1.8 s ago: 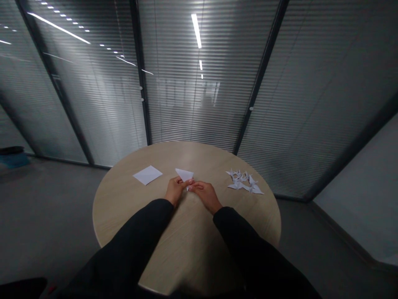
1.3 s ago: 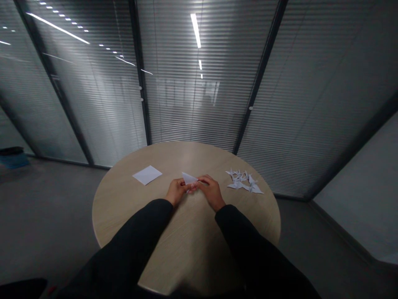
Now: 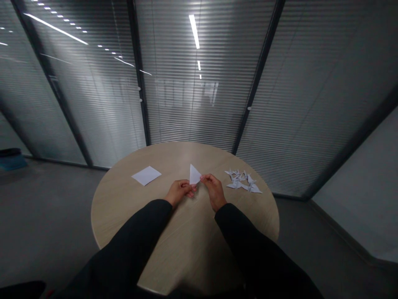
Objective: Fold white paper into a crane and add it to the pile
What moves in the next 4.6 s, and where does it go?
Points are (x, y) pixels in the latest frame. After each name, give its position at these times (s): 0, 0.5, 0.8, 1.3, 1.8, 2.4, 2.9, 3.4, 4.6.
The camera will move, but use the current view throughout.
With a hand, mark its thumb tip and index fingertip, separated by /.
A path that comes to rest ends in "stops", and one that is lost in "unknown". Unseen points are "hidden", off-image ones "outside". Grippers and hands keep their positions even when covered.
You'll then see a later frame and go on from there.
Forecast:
white paper sheet: (194, 176) (193, 176) (194, 177) (194, 176) (192, 189) (192, 195) (189, 194) (191, 196) (192, 197)
left hand: (198, 186)/(195, 189) (196, 186)/(192, 189) (197, 186)/(194, 187) (194, 183)/(190, 185) (189, 189)/(185, 193) (191, 206)/(193, 203) (187, 213)/(190, 205) (187, 213)/(190, 205) (188, 209)/(189, 205)
right hand: (200, 177)/(201, 179) (195, 182)/(196, 179) (196, 181)/(197, 181) (196, 181)/(195, 185) (197, 183)/(198, 180) (198, 195)/(196, 194) (192, 200)/(185, 194) (194, 194)/(187, 187) (220, 211)/(204, 204)

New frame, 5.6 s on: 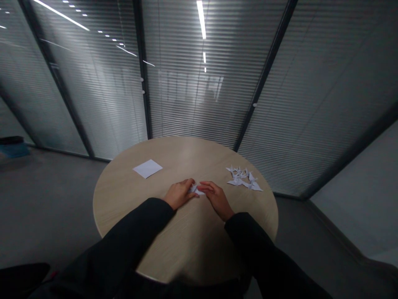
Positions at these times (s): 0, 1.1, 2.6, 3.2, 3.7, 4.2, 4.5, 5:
white paper sheet: (197, 189) (194, 189) (196, 188) (196, 183) (194, 181) (195, 183) (197, 184) (189, 182)
left hand: (198, 195)/(194, 187) (191, 182)/(191, 173) (200, 188)/(196, 177) (195, 185)/(191, 177) (193, 183)/(191, 178) (193, 182)/(192, 179) (199, 191)/(196, 178) (187, 179)/(186, 177)
right hand: (205, 190)/(200, 184) (198, 188)/(204, 185) (200, 186)/(202, 182) (205, 182)/(203, 182) (203, 182)/(202, 184) (199, 185)/(198, 186) (200, 185)/(201, 187) (204, 189)/(196, 183)

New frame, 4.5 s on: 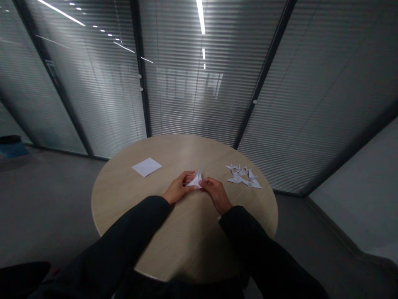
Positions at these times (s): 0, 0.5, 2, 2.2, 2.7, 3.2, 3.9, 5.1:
white paper sheet: (196, 181) (188, 179) (196, 181) (196, 181) (196, 182) (194, 185) (192, 190) (191, 190)
left hand: (198, 188)/(195, 175) (186, 176)/(185, 174) (194, 181)/(191, 175) (192, 181)/(191, 174) (192, 180)/(192, 175) (190, 182)/(191, 180) (185, 186)/(189, 184) (182, 201)/(191, 194)
right hand: (199, 182)/(199, 184) (203, 186)/(194, 180) (204, 178)/(206, 174) (204, 178)/(205, 176) (205, 178)/(203, 174) (203, 182)/(200, 180) (200, 186)/(195, 183) (213, 198)/(197, 197)

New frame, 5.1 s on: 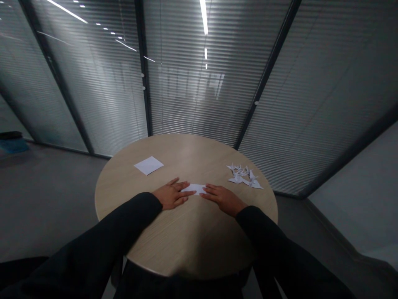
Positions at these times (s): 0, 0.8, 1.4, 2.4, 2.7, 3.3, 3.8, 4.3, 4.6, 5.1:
white paper sheet: (195, 189) (194, 190) (199, 189) (196, 191) (197, 188) (198, 186) (213, 178) (204, 187) (202, 181) (199, 181)
left hand: (186, 200)/(195, 193) (177, 199)/(185, 194) (194, 203)/(196, 192) unknown
right hand: (216, 197)/(200, 196) (219, 198)/(203, 197) (218, 199)/(204, 196) (216, 195)/(205, 189) (207, 196)/(203, 186) (202, 176)/(203, 181) (215, 170)/(214, 176) (202, 177)/(200, 178) (204, 176)/(201, 174) (200, 178)/(199, 177)

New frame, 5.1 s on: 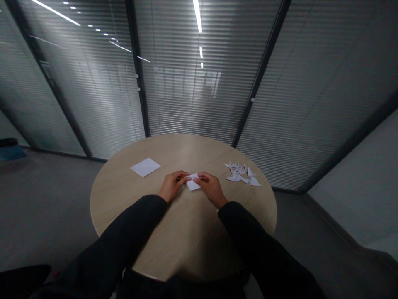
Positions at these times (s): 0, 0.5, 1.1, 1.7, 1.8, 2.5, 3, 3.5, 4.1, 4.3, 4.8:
white paper sheet: (193, 182) (193, 183) (194, 181) (191, 182) (191, 181) (193, 191) (192, 190) (195, 191) (196, 191) (198, 187) (195, 188)
left hand: (190, 178)/(189, 177) (191, 178)/(191, 179) (193, 179)/(191, 178) (188, 179)/(190, 179) (188, 183)/(191, 182) (189, 202)/(190, 194) (188, 201)/(189, 193) (191, 200)/(191, 196) (193, 196)/(196, 196) (192, 189)/(194, 189) (190, 188)/(192, 181)
right hand: (194, 179)/(194, 178) (194, 178)/(194, 178) (197, 176)/(196, 176) (196, 180)/(194, 181) (197, 184)/(193, 184) (197, 198)/(196, 198) (195, 196)/(187, 189) (202, 187)/(193, 180) (202, 187)/(195, 186) (202, 185)/(194, 183) (197, 183)/(193, 182)

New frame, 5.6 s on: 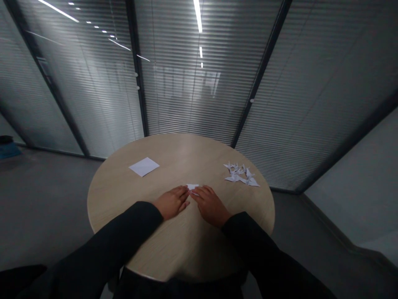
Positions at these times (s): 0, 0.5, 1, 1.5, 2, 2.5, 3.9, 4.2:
left hand: (189, 203)/(191, 194) (188, 205)/(191, 194) (187, 208)/(191, 196) (188, 209)/(191, 198) (186, 211)/(191, 197) (184, 208)/(190, 198) (192, 207)/(191, 197) (193, 196)/(192, 194)
right hand: (198, 201)/(189, 195) (207, 202)/(196, 197) (211, 204)/(199, 197) (204, 203)/(194, 196) (202, 205)/(193, 197) (205, 206)/(196, 199) (207, 208)/(195, 198) (210, 206)/(196, 197)

